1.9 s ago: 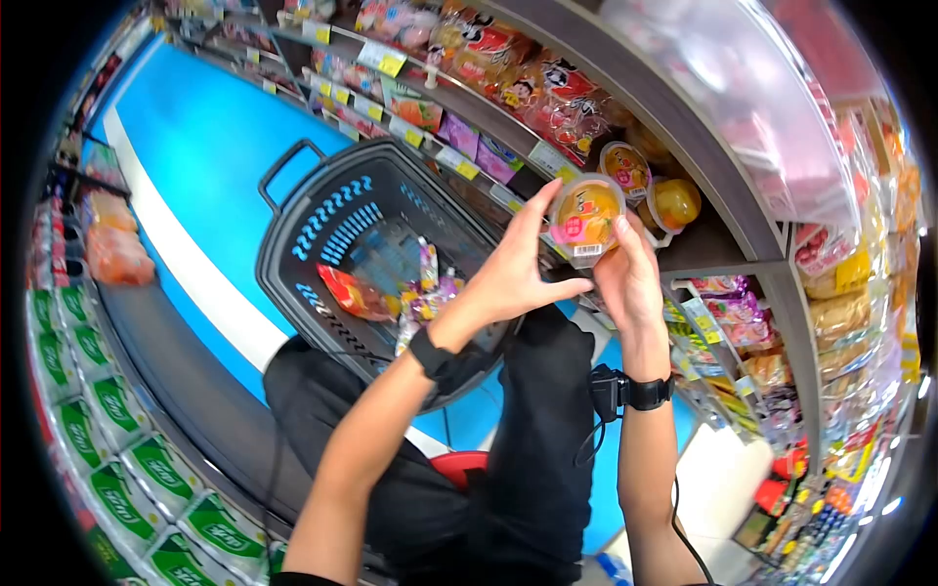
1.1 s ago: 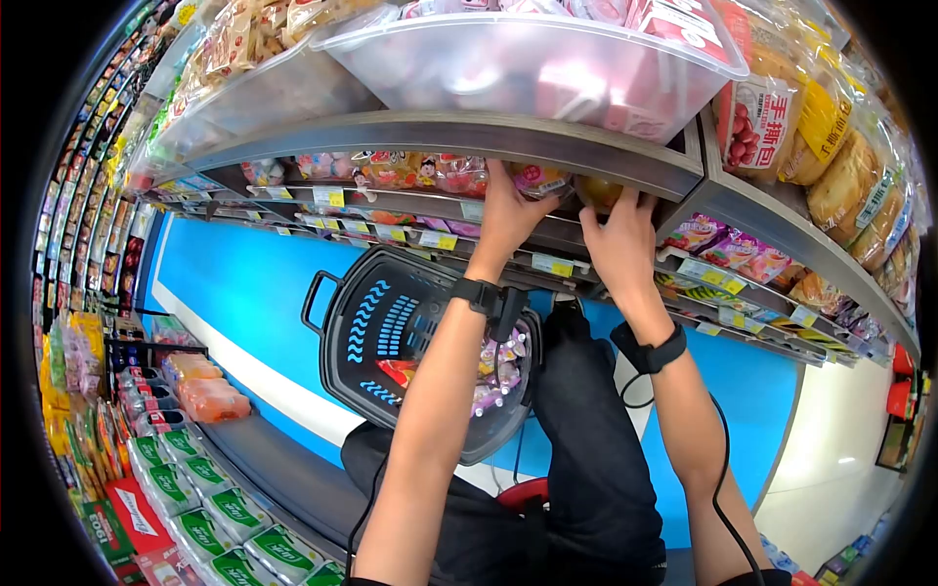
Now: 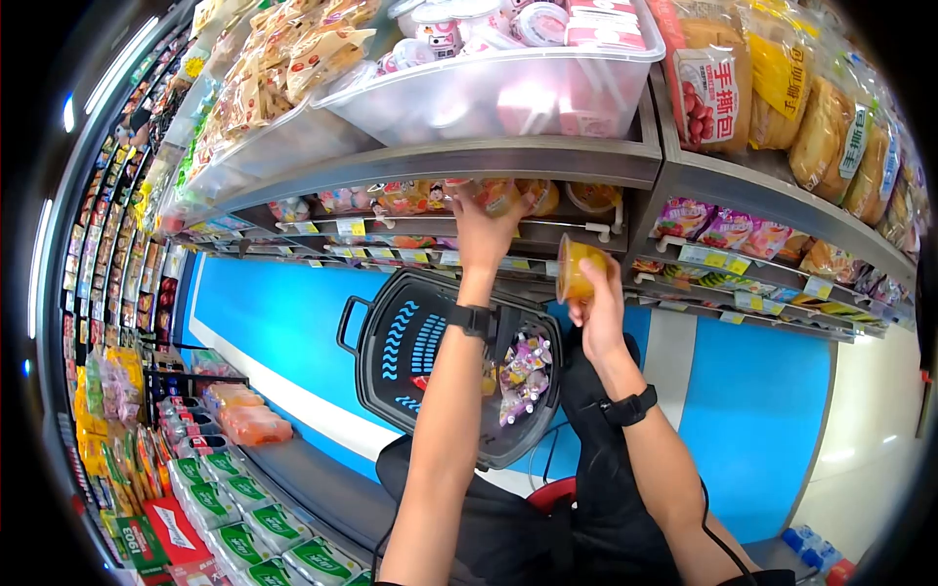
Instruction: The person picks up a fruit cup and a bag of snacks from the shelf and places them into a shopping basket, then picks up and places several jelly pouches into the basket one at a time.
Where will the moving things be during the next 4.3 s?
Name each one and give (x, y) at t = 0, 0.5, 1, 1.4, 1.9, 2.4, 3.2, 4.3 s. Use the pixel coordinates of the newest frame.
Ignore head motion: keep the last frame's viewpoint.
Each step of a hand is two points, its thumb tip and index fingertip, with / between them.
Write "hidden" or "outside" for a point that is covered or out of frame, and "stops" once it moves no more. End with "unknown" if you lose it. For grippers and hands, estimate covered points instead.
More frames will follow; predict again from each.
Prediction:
pink-lidded fruit jelly cup: (495, 195) (527, 192) (539, 193) (533, 192) (524, 180) stops
yellow fruit jelly cup with pink-trimmed lid: (582, 270) (596, 246) (585, 230) (598, 191) (597, 184) (593, 176) stops
left hand: (521, 196)/(471, 179) (552, 198)/(510, 167) (562, 204)/(512, 169) (550, 212)/(499, 169) (529, 266)/(483, 227) (464, 389)/(467, 385) (474, 428)/(473, 424) (502, 434)/(507, 426)
right hand: (585, 264)/(585, 257) (582, 266)/(605, 230) (558, 249)/(615, 197) (570, 182)/(610, 171) (580, 192)/(618, 171) (549, 260)/(588, 224) (502, 439)/(506, 432) (504, 431)/(508, 426)

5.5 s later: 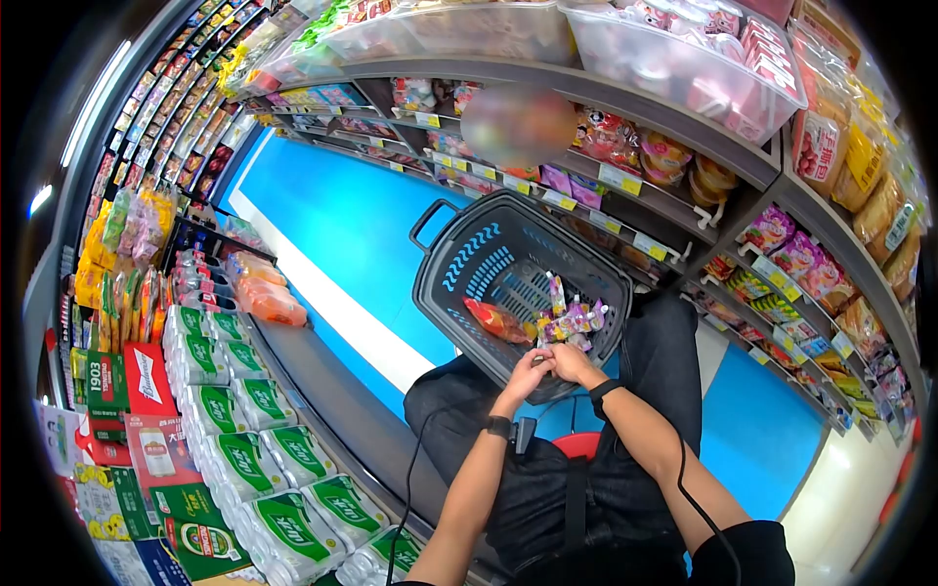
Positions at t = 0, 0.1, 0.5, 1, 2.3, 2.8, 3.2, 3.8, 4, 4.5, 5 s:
red and orange jelly snack bag: (497, 321) (497, 321) (497, 321) (497, 321) (497, 321) (497, 321) (497, 321) (495, 321) (512, 311) (567, 254) (575, 249)
left hand: (553, 362)/(553, 356) (554, 360)/(552, 356) (555, 360)/(553, 355) (553, 358)/(550, 355) (561, 175)/(562, 175) (598, 141)/(593, 137) (529, 216)/(533, 216) (449, 256)/(453, 258) (446, 256)/(448, 257) (512, 281)/(515, 242) (523, 269)/(538, 250)
right hand: (547, 364)/(551, 364) (548, 363)/(549, 360) (548, 363)/(549, 360) (546, 362)/(549, 359) (575, 156)/(603, 159) (588, 159)/(591, 144) (580, 158)/(594, 156) (488, 322)/(494, 312) (499, 294)/(506, 297) (565, 231)/(544, 232) (600, 235)/(586, 241)

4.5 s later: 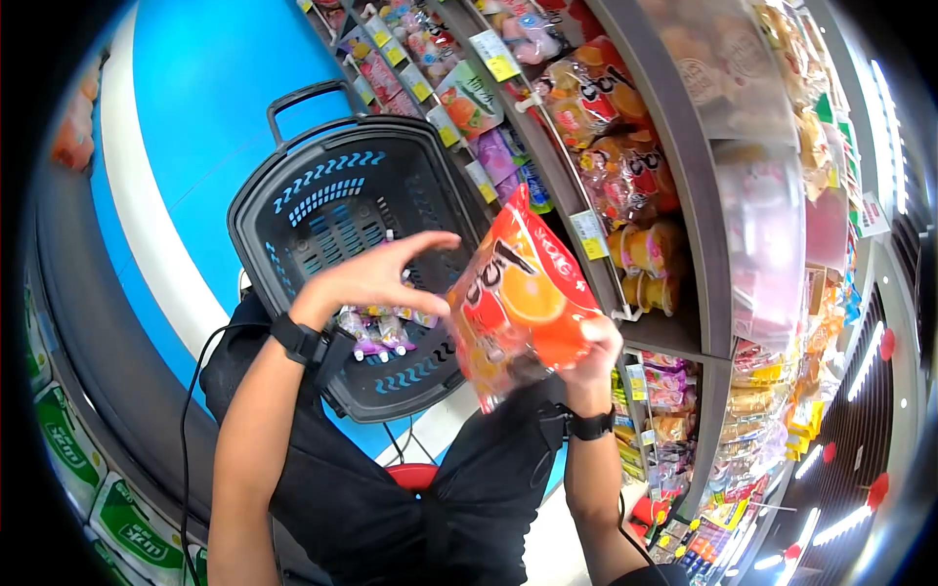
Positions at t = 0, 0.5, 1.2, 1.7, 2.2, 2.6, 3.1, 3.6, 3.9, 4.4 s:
red and orange jelly snack bag: (516, 300) (500, 277) (480, 291) (473, 279) (415, 333) (424, 323) (412, 314) (418, 305) (419, 301) (410, 286)
red and orange jelly snack bag: (626, 176) (626, 176) (626, 176) (626, 176) (648, 187) (619, 190) (614, 184) (574, 166) (484, 200) (372, 272)
left hand: (444, 313)/(454, 240) (469, 305)/(477, 267) (470, 315)/(454, 274) (475, 297)/(453, 254) (635, 203)/(647, 173) (657, 143)/(659, 129) (614, 139)/(612, 134) (555, 145)/(550, 149) (508, 134)/(505, 131) (376, 239)/(368, 241)
right hand: (588, 323)/(542, 288) (580, 316)/(543, 297) (487, 310)/(483, 293) (484, 287)/(485, 273) (458, 313)/(457, 323) (469, 310)/(464, 324) (459, 314)/(456, 319) (461, 313)/(460, 324) (473, 301)/(469, 304) (444, 297)/(441, 302)

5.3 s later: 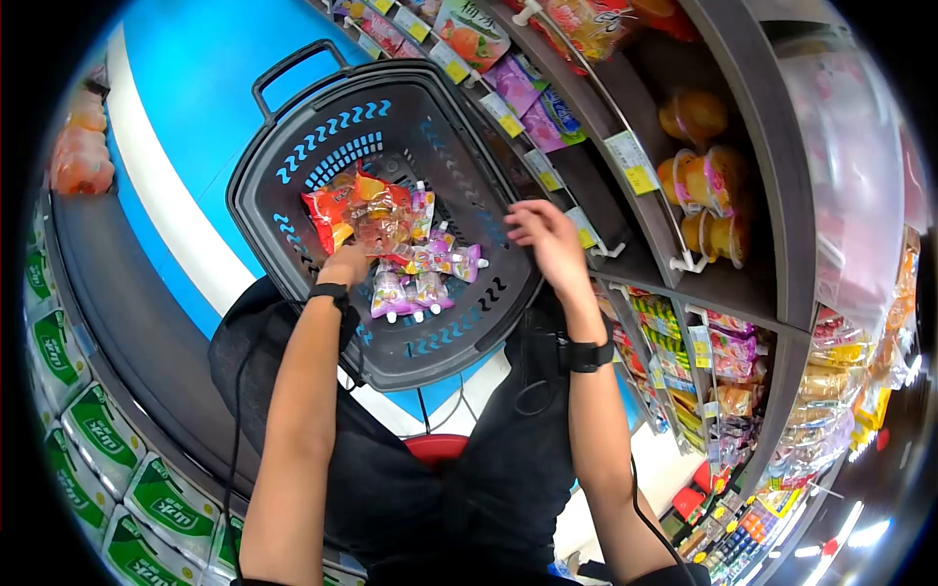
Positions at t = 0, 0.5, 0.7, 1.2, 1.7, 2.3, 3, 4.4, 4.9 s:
pink-lidded fruit jelly cup: hidden hidden hidden hidden (569, 242) (722, 206) (739, 194) hidden (649, 119)
left hand: (358, 267)/(358, 261) (366, 252)/(364, 250) (372, 249)/(368, 254) (415, 257)/(403, 242) (565, 226)/(555, 225) (720, 255)/(736, 165) (764, 210)/(759, 135) unknown
right hand: (520, 210)/(511, 208) (494, 209)/(489, 213) (495, 213)/(488, 213) (501, 216)/(497, 215) (609, 241)/(595, 255) (743, 267)/(715, 248) (523, 264)/(523, 255) unknown

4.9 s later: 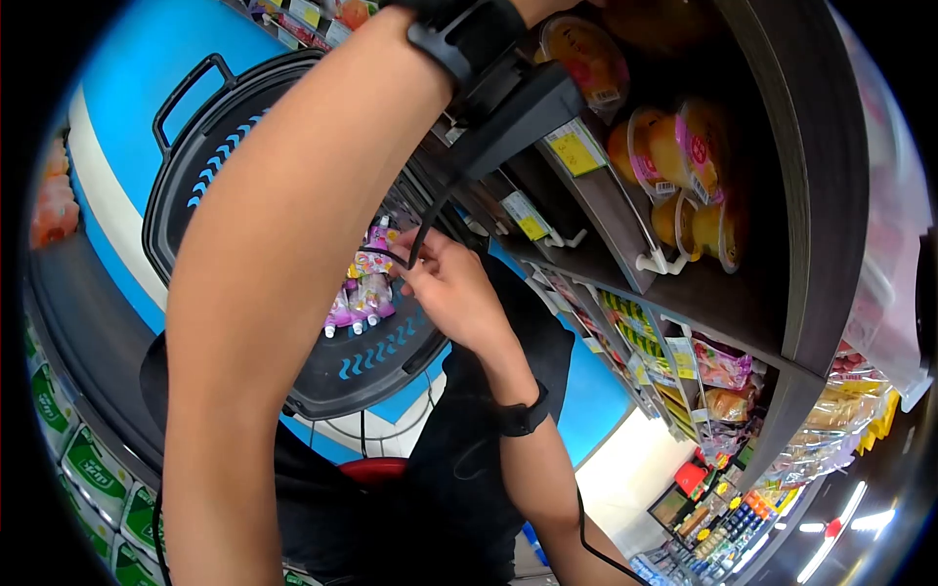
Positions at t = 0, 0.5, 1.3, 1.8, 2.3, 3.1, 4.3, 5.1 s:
pink-lidded fruit jelly cup: hidden (649, 21) (441, 241) (663, 55) hidden hidden hidden hidden
orange-lidded fruit jelly cup: hidden hidden (558, 281) (595, 335) (588, 326) (578, 313) hidden (585, 310)

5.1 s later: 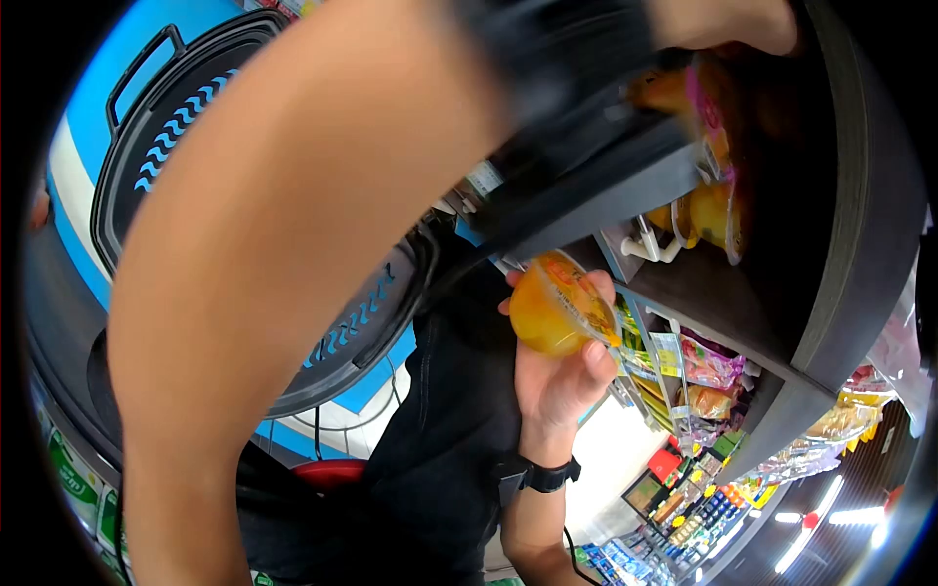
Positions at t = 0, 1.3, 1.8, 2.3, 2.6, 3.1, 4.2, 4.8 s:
pink-lidded fruit jelly cup: (572, 5) (572, 5) (572, 5) (572, 5) (572, 5) (572, 5) (572, 5) outside
left hand: outside (769, 129)/(787, 94) (776, 136)/(805, 114) (788, 119)/(816, 103) (772, 112)/(793, 102) (771, 105)/(794, 96) (549, 5)/(506, 17) outside
right hand: (596, 349)/(595, 268) (784, 200)/(799, 192) unknown

